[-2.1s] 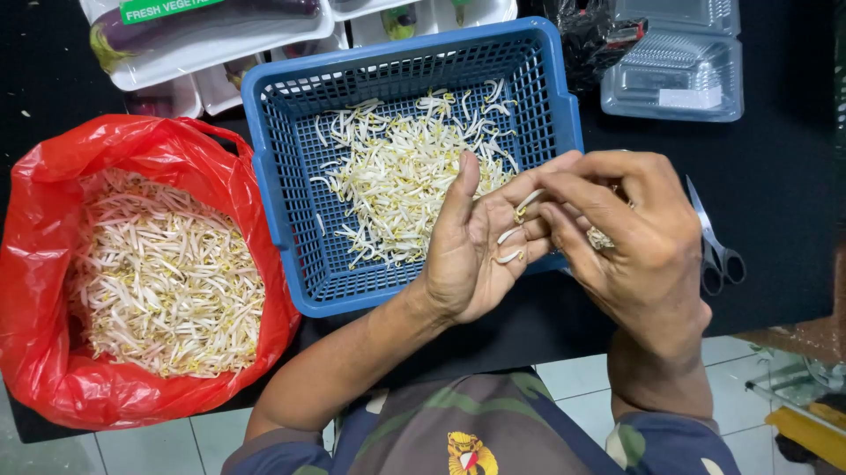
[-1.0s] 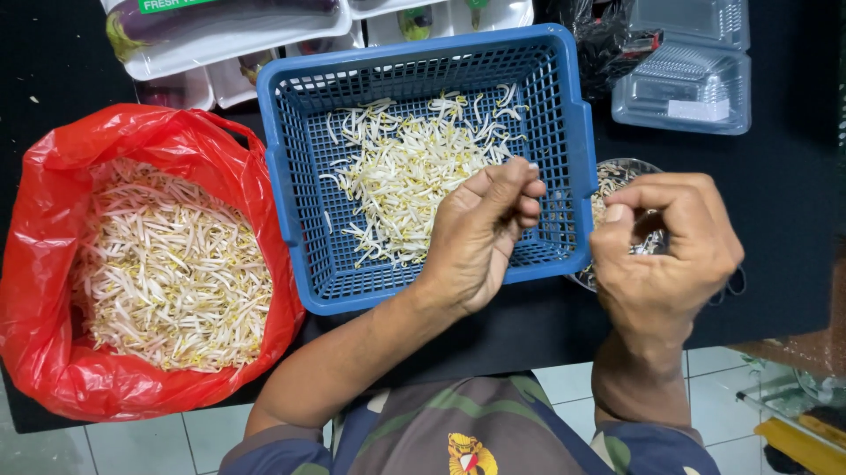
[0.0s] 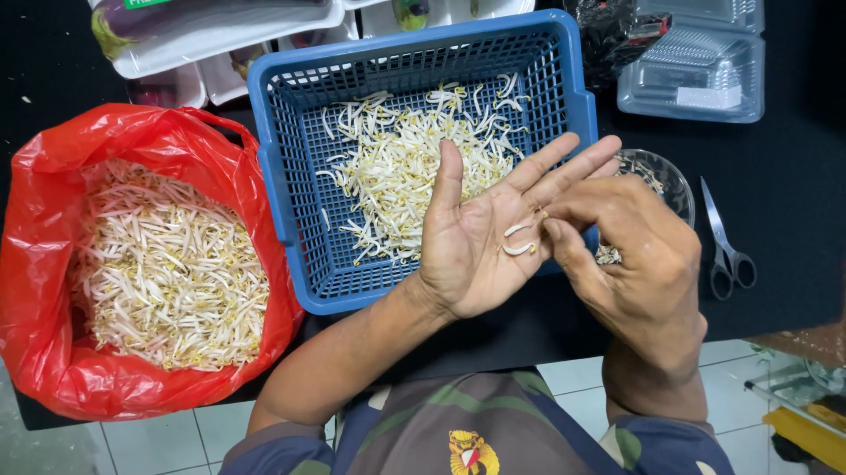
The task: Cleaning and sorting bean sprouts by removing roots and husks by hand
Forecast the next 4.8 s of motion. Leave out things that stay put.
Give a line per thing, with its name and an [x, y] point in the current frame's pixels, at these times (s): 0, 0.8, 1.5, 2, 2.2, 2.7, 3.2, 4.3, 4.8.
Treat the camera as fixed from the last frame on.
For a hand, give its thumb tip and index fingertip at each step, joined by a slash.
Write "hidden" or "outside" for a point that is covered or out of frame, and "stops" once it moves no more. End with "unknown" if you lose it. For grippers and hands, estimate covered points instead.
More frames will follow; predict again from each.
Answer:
few bean sprouts: [518, 241] [513, 246] [539, 224] [563, 205] [560, 196] [529, 181] hidden hidden hidden
left hand: [444, 138]/[581, 137] [445, 143]/[570, 135] [504, 166]/[560, 146] [551, 199]/[561, 194] [554, 204]/[554, 188] [532, 186]/[534, 171] [414, 154]/[439, 104] [602, 248]/[579, 78] [167, 236]/[143, 209]
right hand: [552, 213]/[553, 216] [540, 227]/[546, 223] [548, 216]/[546, 199] [564, 198]/[580, 190] [560, 196]/[574, 188] [584, 191]/[599, 197] [617, 223]/[602, 201] [635, 140]/[495, 76] unknown

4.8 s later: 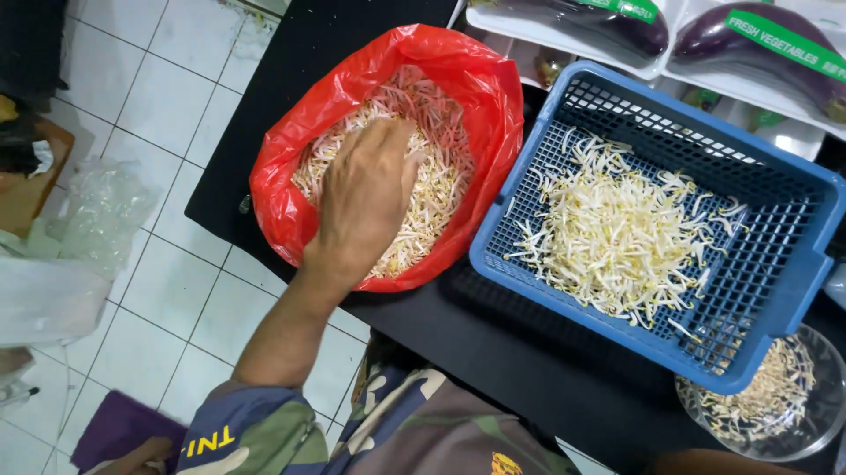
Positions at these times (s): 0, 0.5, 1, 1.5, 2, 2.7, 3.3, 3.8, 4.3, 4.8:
handful of bean sprouts: hidden hidden hidden [406, 97] [389, 130] [386, 151] [408, 153] [416, 157] [442, 162] [631, 226]
left hand: [415, 159]/[416, 129] [421, 131]/[387, 101] [403, 123]/[385, 112] [388, 114]/[393, 90] [394, 128]/[401, 113] [372, 119]/[369, 118] [393, 117]/[392, 131] [403, 116]/[438, 80] [435, 123]/[462, 76] [648, 147]/[748, 149]

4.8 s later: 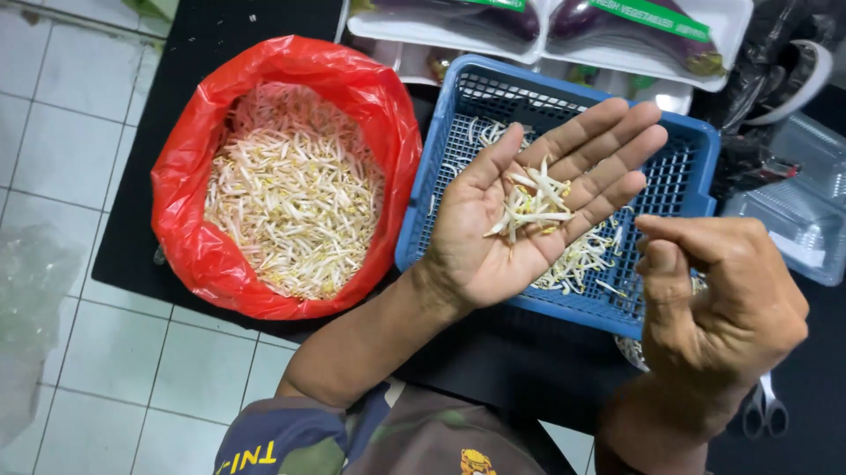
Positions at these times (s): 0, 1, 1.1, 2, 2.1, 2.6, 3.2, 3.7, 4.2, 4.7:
handful of bean sprouts: [531, 202] [600, 253] [597, 252] [599, 247] [596, 244] [604, 241] [609, 254] [623, 256] [616, 235] [605, 238]
single bean sprout: hidden [695, 174] [674, 178] hidden hidden hidden hidden hidden hidden hidden
left hand: [524, 124]/[622, 109] [667, 200]/[678, 188] [667, 196]/[678, 183] [616, 168]/[674, 198] [598, 164]/[684, 196] [601, 151]/[699, 189] [624, 175]/[706, 201] [687, 233]/[693, 229] [684, 240]/[683, 229] [594, 151]/[702, 186]
right hand: [657, 232]/[646, 224] [704, 191]/[701, 193] [685, 200]/[688, 198] [704, 200]/[697, 214] [761, 226]/[751, 240] [732, 329]/[742, 320] [653, 237]/[650, 239] [722, 215]/[719, 220] [706, 226]/[701, 244] [789, 313]/[761, 323]

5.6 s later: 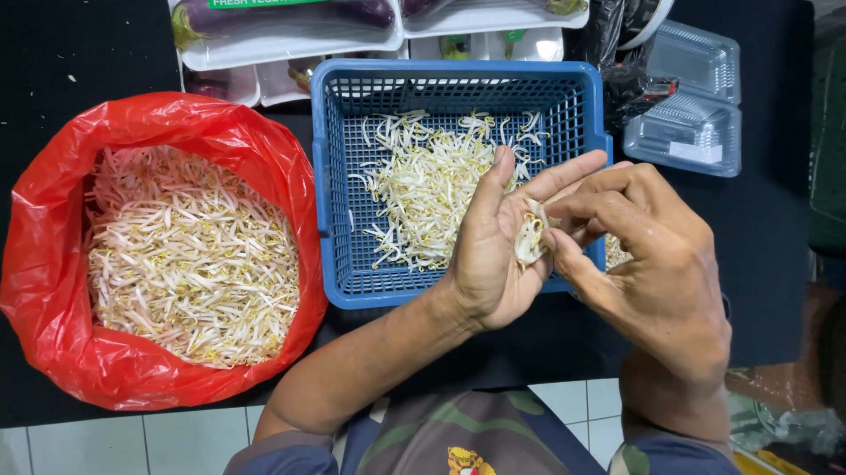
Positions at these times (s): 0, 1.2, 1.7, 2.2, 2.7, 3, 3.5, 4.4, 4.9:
handful of bean sprouts: [530, 235] [536, 236] [526, 210] [529, 215] [527, 220] [549, 239] [536, 239] [546, 239] [543, 243]
single bean sprout: hidden [607, 202] [576, 180] [575, 174] hidden hidden hidden hidden hidden
left hand: [505, 149]/[605, 159] [558, 188]/[588, 178] [581, 197]/[579, 187] [585, 198]/[582, 194] [472, 137]/[598, 139] [504, 149]/[622, 162] [504, 152]/[605, 165] [580, 194]/[592, 186] [575, 193]/[582, 199]
right hand: [547, 229]/[551, 215] [612, 202]/[626, 197] [598, 187]/[600, 191] [605, 194]/[602, 196] [667, 254]/[680, 240] [610, 228]/[617, 219] [554, 205]/[560, 207] [600, 179]/[602, 183] [599, 184]/[601, 189]

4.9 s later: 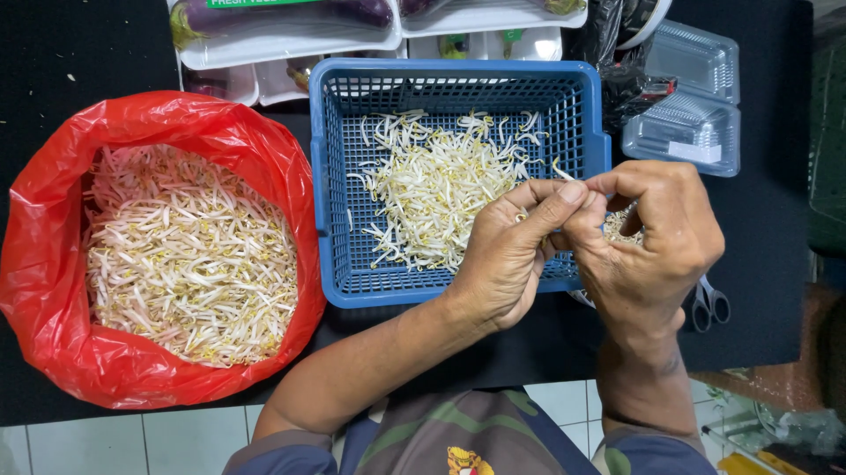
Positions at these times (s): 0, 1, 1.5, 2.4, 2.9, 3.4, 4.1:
handful of bean sprouts: [540, 243] [534, 252] [528, 241] [516, 222] [532, 233] [531, 239] [549, 242]
single bean sprout: hidden hidden hidden hidden hidden [595, 212] [573, 174]
left hand: [573, 193]/[580, 199] [509, 154]/[613, 171] [589, 209]/[596, 192] [467, 136]/[579, 140] [488, 144]/[594, 149] [550, 192]/[589, 168] [579, 195]/[583, 194]
right hand: [597, 183]/[598, 188] [545, 216]/[551, 219] [617, 182]/[621, 185] [698, 220]/[681, 250] [541, 272]/[565, 242] [616, 214]/[616, 225] [599, 187]/[600, 191]

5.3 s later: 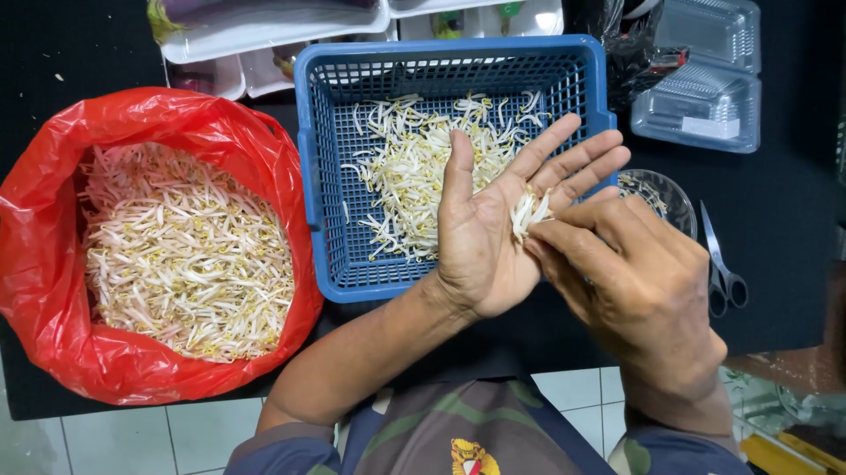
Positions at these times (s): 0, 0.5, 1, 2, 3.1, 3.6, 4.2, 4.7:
handful of bean sprouts: [530, 214] [523, 217] [518, 214] [506, 207] [504, 195] [533, 215] hidden hidden
single bean sprout: hidden [537, 228] [586, 181] hidden hidden hidden hidden hidden
single bean sprout: hidden hidden hidden hidden [557, 199] [572, 181] [566, 164] [549, 149]
left hand: [454, 131]/[582, 120] [499, 139]/[582, 141] [580, 206]/[595, 165] [487, 131]/[553, 154] [504, 149]/[566, 121] [566, 176]/[578, 186] [579, 178]/[582, 182] [558, 161]/[568, 186]
right hand: [525, 232]/[540, 226] [558, 220]/[575, 183] [609, 180]/[619, 173] [670, 192]/[663, 218] [582, 198]/[589, 208] [622, 170]/[625, 146] [596, 160]/[594, 173] [579, 160]/[581, 183]

